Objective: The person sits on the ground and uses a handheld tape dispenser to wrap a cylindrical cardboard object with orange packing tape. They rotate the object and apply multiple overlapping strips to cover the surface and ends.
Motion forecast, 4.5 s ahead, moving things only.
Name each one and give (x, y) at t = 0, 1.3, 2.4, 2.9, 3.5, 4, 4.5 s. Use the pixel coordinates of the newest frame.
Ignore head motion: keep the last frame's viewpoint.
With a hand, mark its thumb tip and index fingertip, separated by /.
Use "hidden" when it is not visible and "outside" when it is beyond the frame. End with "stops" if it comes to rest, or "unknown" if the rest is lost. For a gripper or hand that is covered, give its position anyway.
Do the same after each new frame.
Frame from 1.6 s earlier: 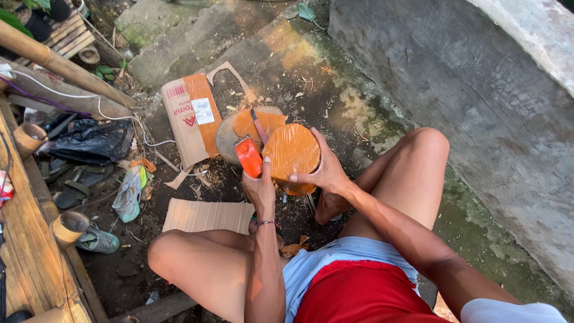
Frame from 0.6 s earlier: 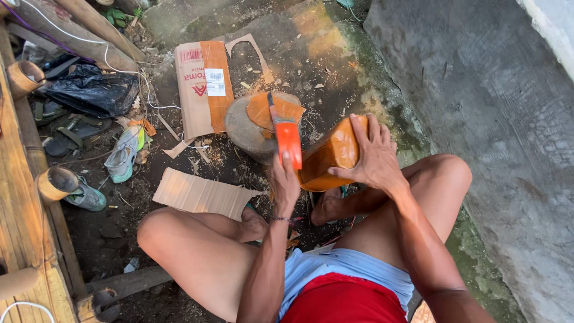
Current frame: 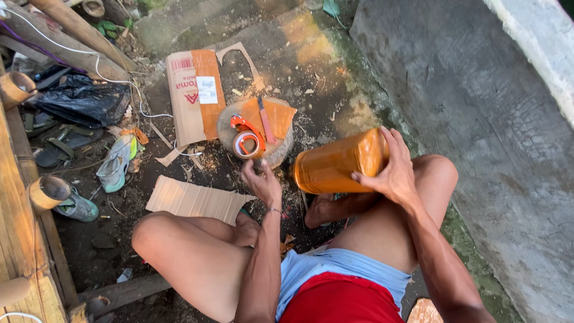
tape-wrapped cylindrical package: (341, 163) (333, 200) (323, 199) (336, 215) (323, 203) (359, 211) (359, 211)
orange tape dispenser: (247, 139) (247, 139) (250, 130) (247, 137) (214, 96) (251, 153) (244, 207)
cardboard scrap with orange tape: (274, 117) (274, 117) (274, 117) (274, 117) (183, 79) (288, 166) (434, 147)
left hand: (264, 161)/(249, 161) (247, 275)/(196, 188) (255, 133)/(252, 130) (261, 139)/(246, 146) (206, 111)/(218, 111) (236, 190)/(253, 157) (240, 237)/(252, 211)
right hand: (353, 177)/(383, 126) (454, 134)/(431, 135) (438, 95)/(384, 85) (435, 140)/(377, 116) (414, 98)/(377, 88) (294, 201)/(292, 161) (436, 176)/(472, 146)

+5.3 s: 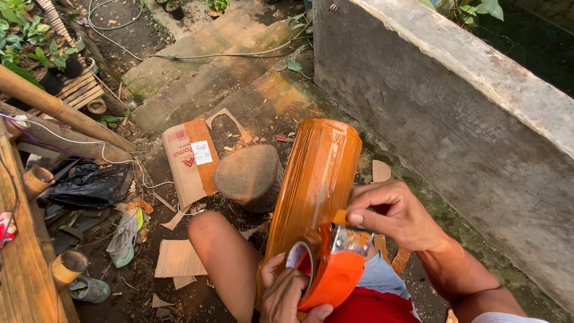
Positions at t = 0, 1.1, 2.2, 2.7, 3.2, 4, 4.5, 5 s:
tape-wrapped cylindrical package: (309, 206) (309, 206) (241, 228) (255, 225) (284, 193) (286, 187) (298, 182) (264, 194)
orange tape dispenser: (330, 267) (342, 208) outside outside outside outside outside outside
left hand: (328, 301)/(308, 284) (340, 228)/(336, 226) outside outside outside outside outside (197, 314)/(223, 292)
right hand: (352, 219)/(348, 223) (349, 115)/(343, 99) (295, 104)/(303, 114) (308, 96)/(304, 106) (274, 292)/(240, 231) (315, 306)/(266, 230) (298, 291)/(266, 282) (276, 297)/(199, 254)

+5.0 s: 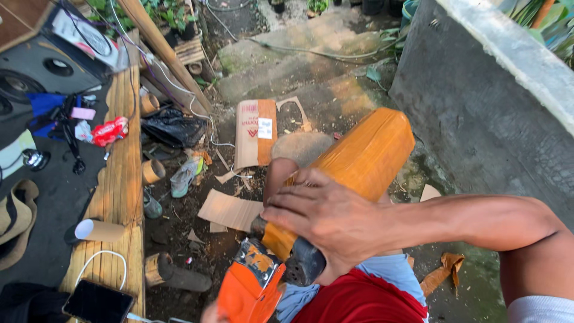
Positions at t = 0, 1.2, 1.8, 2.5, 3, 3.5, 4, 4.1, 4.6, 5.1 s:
tape-wrapped cylindrical package: (350, 175) (365, 196) (394, 176) (407, 172) (414, 199) (429, 213) (434, 245) (430, 250) (343, 259) (341, 238)
orange tape dispenser: (251, 285) (316, 120) (329, 238) (360, 238) (351, 285) outside (260, 234) (261, 229) (202, 212) (231, 210)
left hand: (239, 265)/(262, 258) (282, 79)/(295, 138) (313, 260)/(320, 259) (351, 246)/(345, 259) (341, 304)/(332, 280) outside (286, 269)/(279, 251) (300, 248)/(293, 232) (230, 231)/(226, 219) (242, 225)/(242, 218)
right hand: (316, 276)/(268, 211) (397, 154)/(350, 97) (464, 127)/(408, 78) (458, 95)/(467, 92) (505, 133)/(492, 135) (526, 145)/(499, 146) (548, 201)/(516, 197) (542, 207)/(509, 202) (474, 207)/(460, 223) (330, 278)/(347, 200)

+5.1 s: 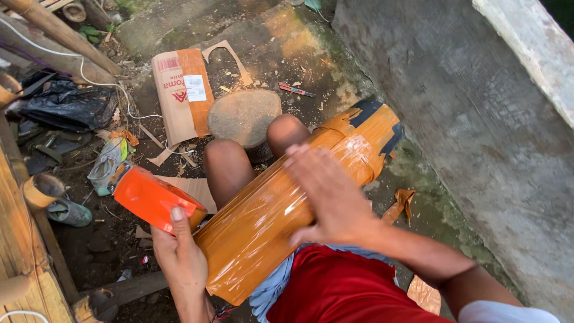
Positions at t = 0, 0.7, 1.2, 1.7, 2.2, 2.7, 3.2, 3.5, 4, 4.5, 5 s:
tape-wrapped cylindrical package: (291, 202) (303, 207) (293, 208) (296, 227) (242, 175) (281, 161) (288, 156) (288, 163) (300, 180) (298, 156) (298, 156)
orange tape dispenser: (157, 197) (162, 211) (125, 276) (127, 181) (128, 129) (205, 81) (190, 135) (211, 123) (225, 138) (299, 233) (318, 226)
left hand: (176, 212)/(177, 202) (212, 227)/(188, 219) (93, 269)/(70, 245) unknown
right hand: (287, 245)/(291, 159) (330, 197)/(326, 135) (378, 104)/(349, 110) (426, 158)/(373, 156) (315, 265)/(312, 236) (290, 275)/(276, 239) (316, 220)/(328, 174) (306, 226)/(327, 176) (323, 261)/(336, 202) (367, 192)/(346, 167) (341, 178)/(333, 178)

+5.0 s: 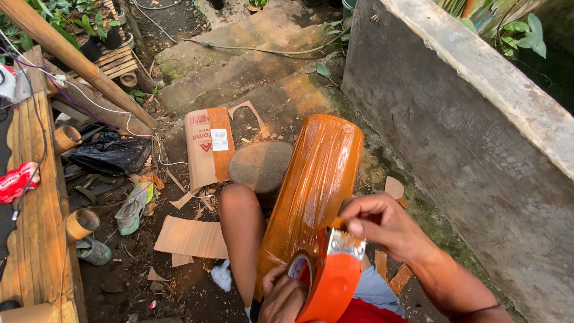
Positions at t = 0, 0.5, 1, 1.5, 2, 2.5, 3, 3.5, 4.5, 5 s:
tape-wrapped cylindrical package: (309, 202) (309, 202) (313, 210) (309, 215) (300, 210) (290, 205) (315, 192) (322, 191) (300, 191) (253, 172)
orange tape dispenser: (330, 276) (317, 203) (318, 203) (330, 204) outside outside outside outside outside (110, 234)
left hand: (316, 308)/(305, 294) (310, 229)/(312, 222) (312, 220)/(317, 216) (328, 226)/(328, 224) outside outside outside outside (251, 311)/(262, 298) outside/(121, 207)
right hand: (351, 226)/(343, 226) (345, 98)/(345, 105) (340, 119)/(337, 114) (306, 105)/(334, 121) unknown

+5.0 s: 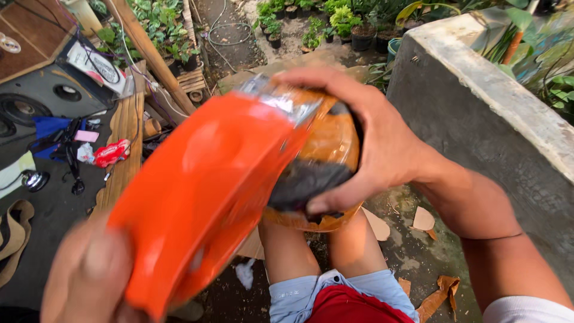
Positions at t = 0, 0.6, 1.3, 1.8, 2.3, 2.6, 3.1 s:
tape-wrapped cylindrical package: (318, 161) (363, 150) (399, 173) (310, 204) (318, 210) (324, 210) (357, 219)
orange tape dispenser: (211, 193) (283, 251) (249, 198) (236, 206) (250, 239) (259, 240) (280, 231)
left hand: (156, 187)/(216, 179) (189, 207)/(225, 191) (242, 226)/(249, 207) (239, 223)/(247, 211) (253, 261)/(261, 245) (259, 259)/(266, 244) (282, 260)/(285, 248)
right hand: (326, 206)/(295, 91) (395, 105)/(393, 73) (447, 221)/(456, 133) (330, 297)/(323, 247) outside/(332, 281) outside/(328, 313) outside

